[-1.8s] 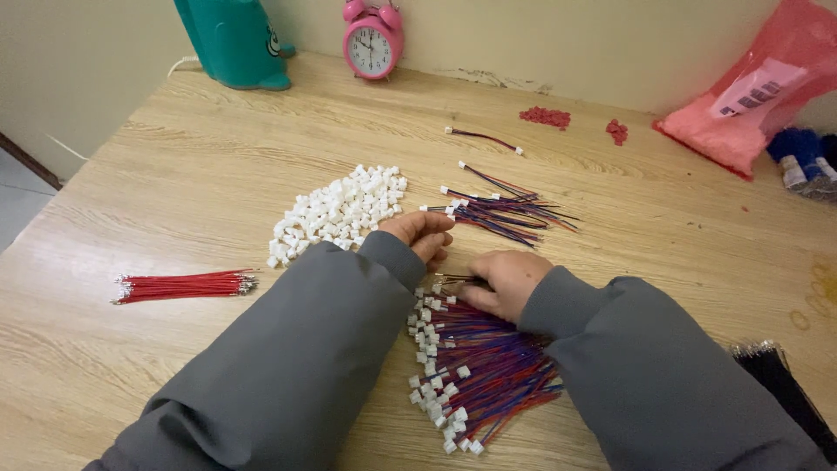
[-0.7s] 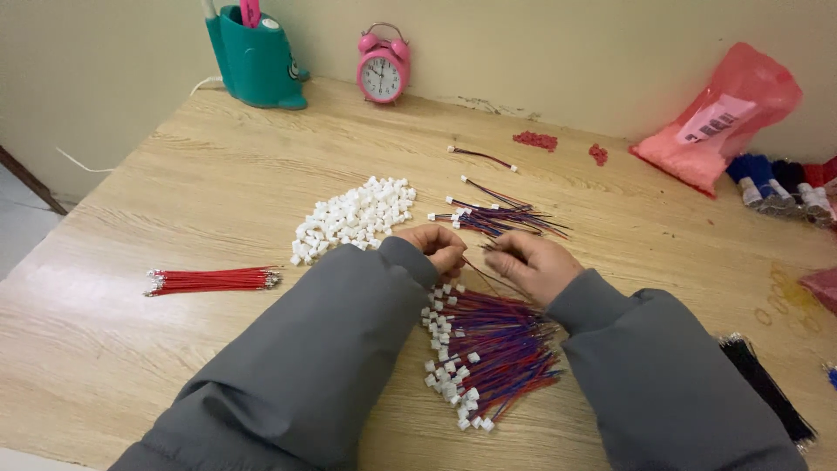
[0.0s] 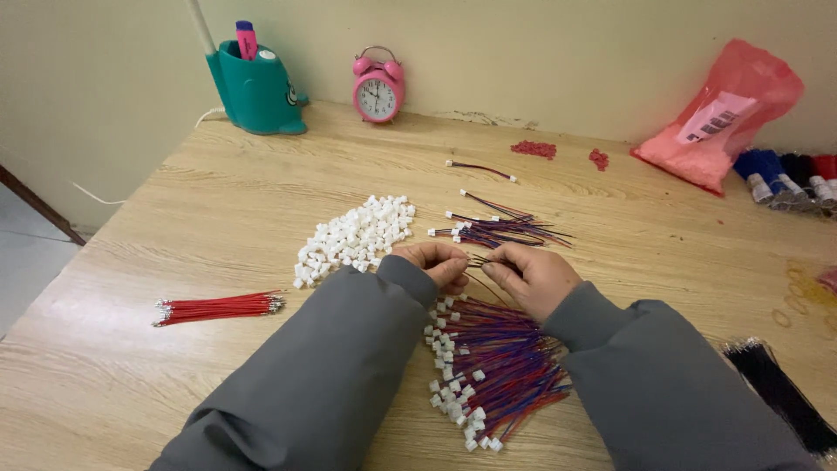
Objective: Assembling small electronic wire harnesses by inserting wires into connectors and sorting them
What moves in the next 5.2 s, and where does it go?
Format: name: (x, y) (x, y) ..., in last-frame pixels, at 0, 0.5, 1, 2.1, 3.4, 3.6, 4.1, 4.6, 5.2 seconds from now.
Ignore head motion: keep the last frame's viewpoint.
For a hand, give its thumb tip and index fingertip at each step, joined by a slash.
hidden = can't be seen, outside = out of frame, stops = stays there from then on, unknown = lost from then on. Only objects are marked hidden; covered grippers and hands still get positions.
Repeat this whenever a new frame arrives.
red and blue wire harness with white connector: (492, 281) (489, 268) (491, 262) (496, 265) hidden hidden hidden hidden hidden
red and blue wire harness with white connector: hidden hidden hidden hidden (494, 281) (495, 280) (492, 270) stops
small bunch of black wires: (494, 262) (496, 256) (499, 250) (494, 253) (486, 263) (488, 263) (492, 255) (495, 252) (507, 248)
right hand: (491, 269)/(488, 271) (481, 265)/(483, 263) (484, 260)/(486, 256) (483, 256)/(486, 256) (484, 285)/(494, 282) (485, 273)/(491, 267) (488, 264)/(490, 264) (482, 261)/(482, 260) (491, 248)/(489, 247)

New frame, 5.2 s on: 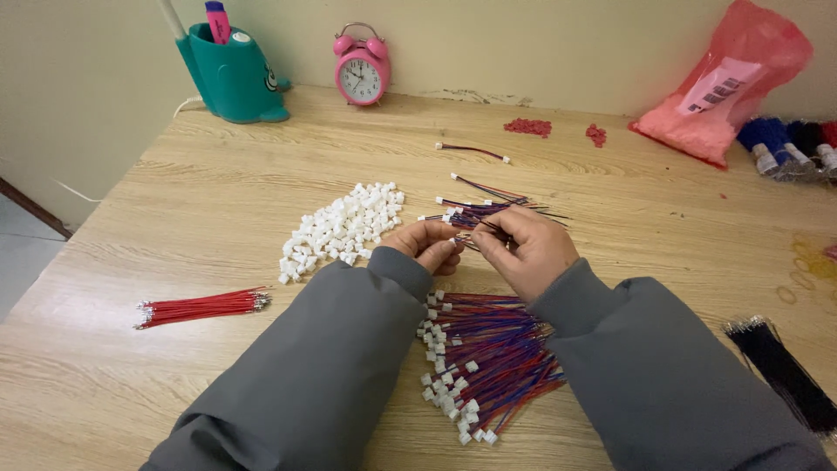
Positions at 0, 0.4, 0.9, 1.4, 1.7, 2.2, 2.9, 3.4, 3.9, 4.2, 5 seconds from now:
red and blue wire harness with white connector: (487, 250) (488, 249) (492, 251) (494, 214) (496, 216) hidden hidden hidden hidden hidden hidden
red and blue wire harness with white connector: hidden hidden hidden hidden (479, 297) (492, 274) (485, 265) (485, 255) (488, 251) (488, 252) (491, 216)
small bunch of black wires: (498, 234) (494, 239) (490, 242) (504, 219) (477, 281) (494, 254) (487, 243) (498, 240) (496, 241) (497, 241) (486, 260)
left hand: (451, 244)/(454, 233) (453, 246)/(459, 237) (455, 248)/(460, 239) (449, 243)/(453, 233) (445, 242)/(441, 211) (459, 244)/(461, 247) (454, 249)/(458, 239) (452, 250)/(459, 241) (452, 246)/(461, 243) (454, 246)/(462, 243) (446, 239)/(448, 226)
right hand: (481, 234)/(479, 233) (480, 241)/(481, 243) (475, 243)/(482, 249) (489, 225)/(491, 223) (466, 301)/(479, 288) (488, 263)/(493, 266) (485, 250)/(486, 253) (485, 249)/(487, 252) (479, 245)/(482, 246) (477, 248)/(482, 247) (488, 228)/(490, 229)

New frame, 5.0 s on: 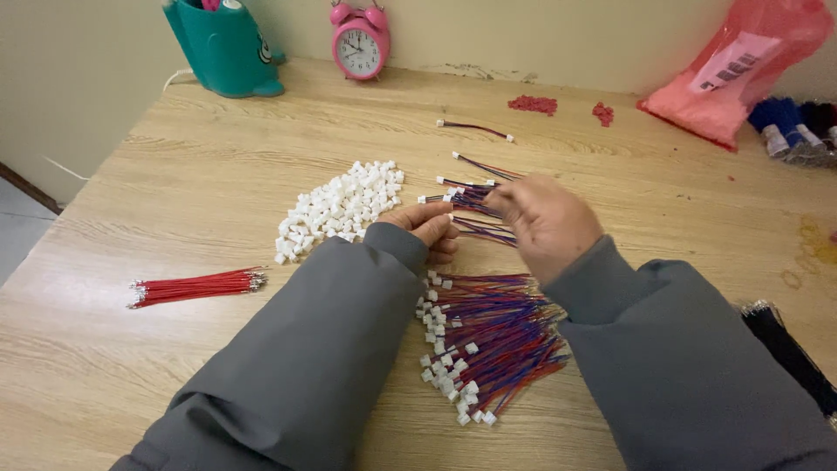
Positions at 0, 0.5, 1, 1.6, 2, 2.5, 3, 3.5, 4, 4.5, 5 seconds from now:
red and blue wire harness with white connector: hidden (474, 269) (486, 248) (487, 238) (486, 236) (487, 234) (488, 233) (488, 233) (489, 233) (491, 233) (487, 211)
small bunch of black wires: (488, 242) (482, 253) (494, 236) (499, 227) (505, 223) (501, 225) (498, 225) (497, 225) (497, 226) (491, 230) hidden
left hand: (447, 220)/(449, 207) (448, 218)/(451, 210) (463, 235)/(467, 228) (455, 225)/(465, 222) (451, 223)/(460, 224) (451, 224)/(460, 224) (452, 222)/(460, 222) (453, 223)/(460, 223) (452, 222)/(460, 222) (457, 225)/(462, 223) (438, 214)/(437, 191)
right hand: (491, 209)/(493, 209) (471, 266)/(480, 262) (483, 244)/(488, 241) (487, 229)/(486, 233) (488, 225)/(488, 225) (488, 227)/(487, 228) (482, 226)/(484, 231) (481, 221)/(487, 229) (478, 227)/(483, 231) (471, 231)/(474, 234) (484, 214)/(479, 210)

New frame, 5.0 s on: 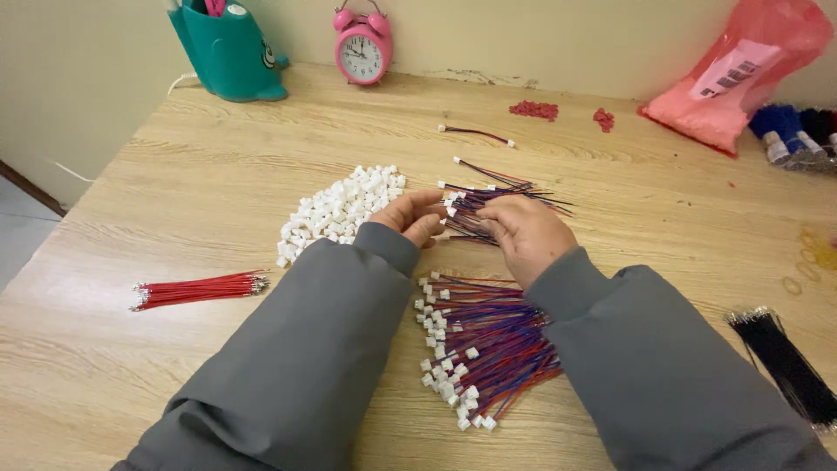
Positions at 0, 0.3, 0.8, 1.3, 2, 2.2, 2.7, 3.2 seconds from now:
red and blue wire harness with white connector: (476, 279) (470, 281) (483, 261) (480, 258) (486, 251) stops
left hand: (439, 218)/(438, 195) (442, 227)/(445, 209) (456, 245)/(458, 234) (447, 238)/(451, 235) (447, 229)/(453, 229) (447, 230)/(454, 230) (451, 231)/(458, 231) (455, 231)/(460, 231)
right hand: (484, 219)/(479, 215) (465, 279)/(473, 268) (479, 256)/(488, 257) (478, 241)/(479, 244) (475, 238)/(476, 242) (476, 239)/(475, 245) (474, 239)/(477, 246) (469, 240)/(474, 248)

